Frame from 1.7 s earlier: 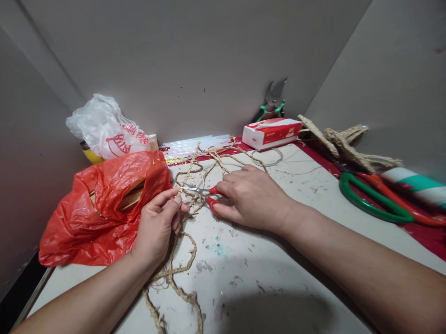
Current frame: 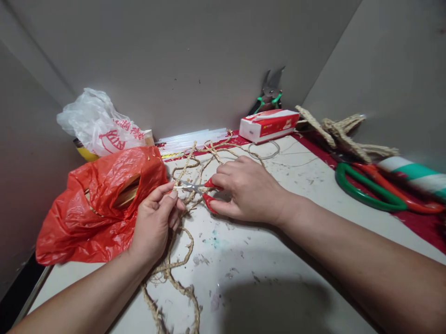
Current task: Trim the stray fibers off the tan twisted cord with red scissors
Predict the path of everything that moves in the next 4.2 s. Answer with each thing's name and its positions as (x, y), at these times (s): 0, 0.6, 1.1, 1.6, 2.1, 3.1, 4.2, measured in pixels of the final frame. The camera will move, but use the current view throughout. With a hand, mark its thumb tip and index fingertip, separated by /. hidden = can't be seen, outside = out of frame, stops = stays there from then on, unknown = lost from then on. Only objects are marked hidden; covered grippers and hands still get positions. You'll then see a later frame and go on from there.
small red-handled scissors: (199, 190) (197, 191) (197, 190) (197, 191) (202, 186) (209, 164) (210, 168)
tan twisted cord: (176, 191) (177, 191) (177, 189) (179, 190) (178, 189) (199, 198) (184, 190)
left hand: (177, 191)/(177, 186) (179, 193)/(176, 186) (180, 193)/(176, 186) (182, 195)/(178, 188) (180, 193)/(177, 186) (199, 207)/(199, 201) (186, 197)/(187, 186)
right hand: (210, 200)/(219, 192) (206, 201)/(214, 199) (205, 200)/(215, 200) (205, 202)/(216, 200) (210, 196)/(218, 194) (206, 181)/(212, 191) (213, 183)/(225, 192)

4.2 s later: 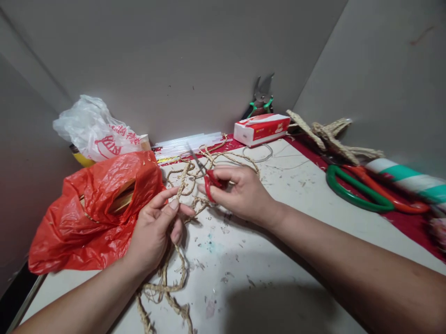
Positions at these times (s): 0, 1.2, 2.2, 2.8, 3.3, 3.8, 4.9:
small red-handled scissors: (204, 173) (195, 185) (191, 191) (192, 192) (200, 173) (206, 168) (192, 196)
tan twisted cord: (178, 195) (178, 199) (169, 194) (171, 195) (185, 199) (193, 205) (170, 195)
left hand: (180, 202)/(182, 191) (181, 201)/(181, 194) (173, 197)/(170, 192) (174, 198)/(173, 193) (183, 208)/(183, 203) (191, 216)/(195, 200) (174, 198)/(176, 191)
right hand: (207, 187)/(218, 196) (202, 193)/(208, 202) (201, 198)/(211, 192) (202, 201)/(213, 203) (192, 186)/(210, 200) (195, 180)/(207, 193) (203, 206)/(207, 199)

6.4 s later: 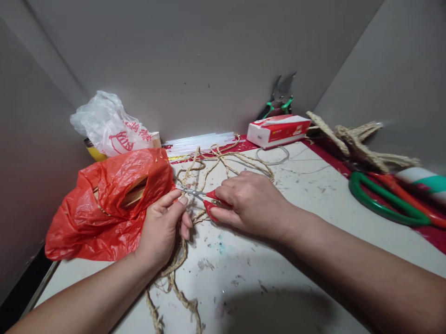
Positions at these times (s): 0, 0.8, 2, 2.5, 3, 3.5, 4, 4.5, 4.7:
right hand: (211, 207)/(220, 206) (213, 204)/(227, 208) (215, 203)/(228, 204) (213, 203)/(222, 195) (214, 202)/(219, 192) (213, 201)/(218, 196) (214, 202)/(222, 194) (213, 201)/(223, 199) (213, 201)/(224, 200)

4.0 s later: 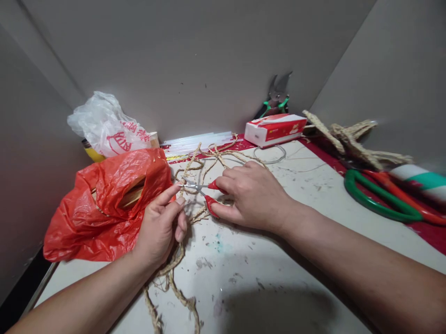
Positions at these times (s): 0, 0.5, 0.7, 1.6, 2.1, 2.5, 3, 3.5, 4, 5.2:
left hand: (185, 198)/(183, 184) (185, 198)/(183, 184) (185, 198)/(183, 184) (183, 194)/(184, 187) (183, 195)/(183, 185) (185, 195)/(183, 184) (187, 197)/(185, 183) (185, 197)/(184, 183) (182, 192)/(183, 185) (181, 192)/(178, 201)
right hand: (212, 201)/(220, 194) (211, 200)/(221, 198) (211, 201)/(222, 200) (211, 205)/(218, 194) (211, 198)/(222, 200) (211, 202)/(218, 195) (211, 194)/(223, 198) (211, 198)/(223, 200) (213, 201)/(219, 195) (213, 198)/(225, 202)

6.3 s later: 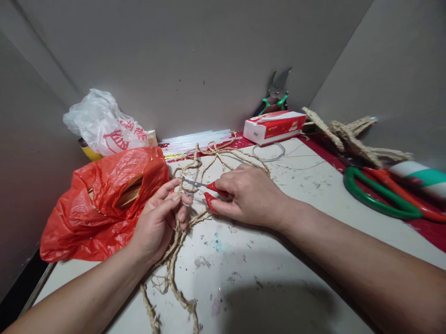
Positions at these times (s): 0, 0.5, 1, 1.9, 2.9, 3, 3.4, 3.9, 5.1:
left hand: (183, 196)/(180, 183) (185, 197)/(178, 190) (183, 196)/(178, 188) (178, 199)/(176, 190) (178, 193)/(178, 188) (179, 193)/(179, 186) (183, 194)/(180, 188) (182, 192)/(180, 184) (183, 194)/(179, 192)
right hand: (211, 199)/(222, 200) (208, 201)/(218, 192) (210, 193)/(221, 196) (210, 206)/(220, 202) (210, 202)/(219, 197) (209, 202)/(218, 196) (210, 202)/(220, 201) stops

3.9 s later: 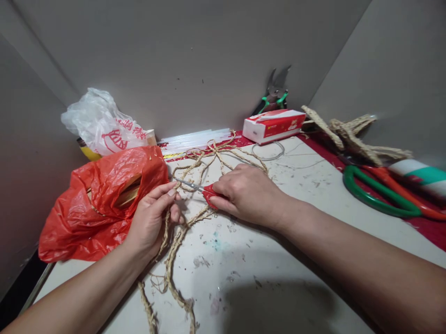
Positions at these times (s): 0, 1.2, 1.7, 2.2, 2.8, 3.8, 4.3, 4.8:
small red-handled scissors: (200, 188) (197, 195) (202, 188) (198, 197) (196, 196) (197, 196) (193, 195) (194, 192)
left hand: (180, 191)/(178, 184) (181, 193)/(178, 191) (179, 193)/(176, 190) (183, 196)/(178, 192) (181, 195)/(173, 193) (184, 196)/(182, 195) (180, 195)/(175, 192) (177, 195)/(173, 191)
right hand: (209, 198)/(221, 200) (206, 205)/(219, 199) (210, 196)/(223, 199) (208, 209)/(219, 201) (206, 206)/(219, 203) (205, 206)/(219, 201) (203, 205)/(217, 201) (201, 199)/(211, 204)

